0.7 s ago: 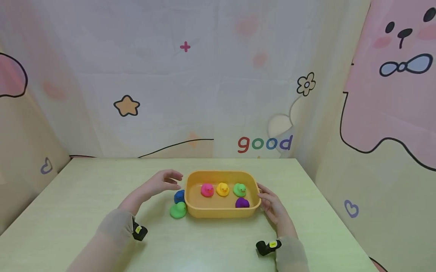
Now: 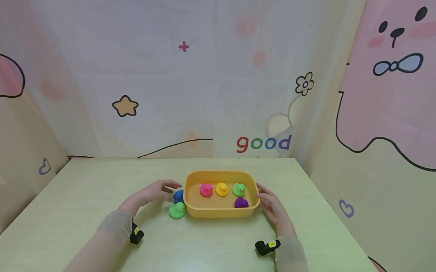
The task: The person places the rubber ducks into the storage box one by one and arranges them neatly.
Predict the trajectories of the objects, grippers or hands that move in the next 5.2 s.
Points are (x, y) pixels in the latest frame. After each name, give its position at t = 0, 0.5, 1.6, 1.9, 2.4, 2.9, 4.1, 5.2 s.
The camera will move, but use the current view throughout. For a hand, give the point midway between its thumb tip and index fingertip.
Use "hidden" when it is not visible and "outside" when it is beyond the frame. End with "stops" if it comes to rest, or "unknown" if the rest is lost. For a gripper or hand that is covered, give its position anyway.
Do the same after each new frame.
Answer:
blue rubber duck: (178, 197) (178, 197) (174, 190) (171, 187) (169, 185) (171, 178) (208, 180) (225, 198)
left hand: (184, 188) (185, 193) (181, 187) (178, 184) (175, 180) (177, 173) (212, 176) (229, 194)

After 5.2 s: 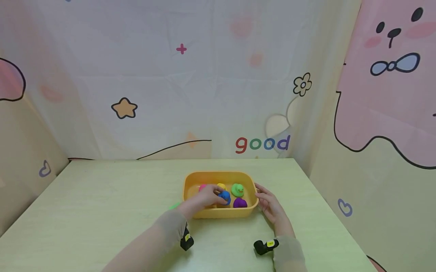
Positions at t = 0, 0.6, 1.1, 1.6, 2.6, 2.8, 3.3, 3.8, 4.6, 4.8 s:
green rubber duck: (175, 207) (175, 207) (175, 207) (175, 207) (175, 207) (175, 207) (176, 211) (177, 211) (169, 197) (167, 193)
left hand: (228, 194) (227, 199) (220, 197) (210, 188) (184, 192) (184, 197) (186, 205) (186, 207) (179, 193) (176, 187)

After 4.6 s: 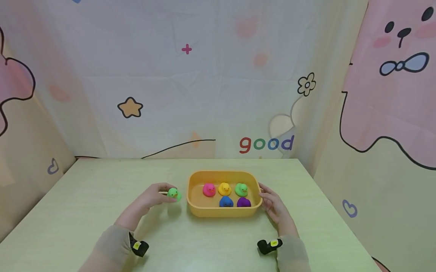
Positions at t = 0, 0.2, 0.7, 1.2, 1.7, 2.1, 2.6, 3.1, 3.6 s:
green rubber duck: (174, 195) (172, 191) (170, 192) (171, 194) (172, 188) (184, 182) (200, 181) (212, 192) (213, 198)
left hand: (183, 191) (181, 186) (178, 186) (178, 189) (179, 184) (190, 179) (205, 179) (216, 189) (218, 195)

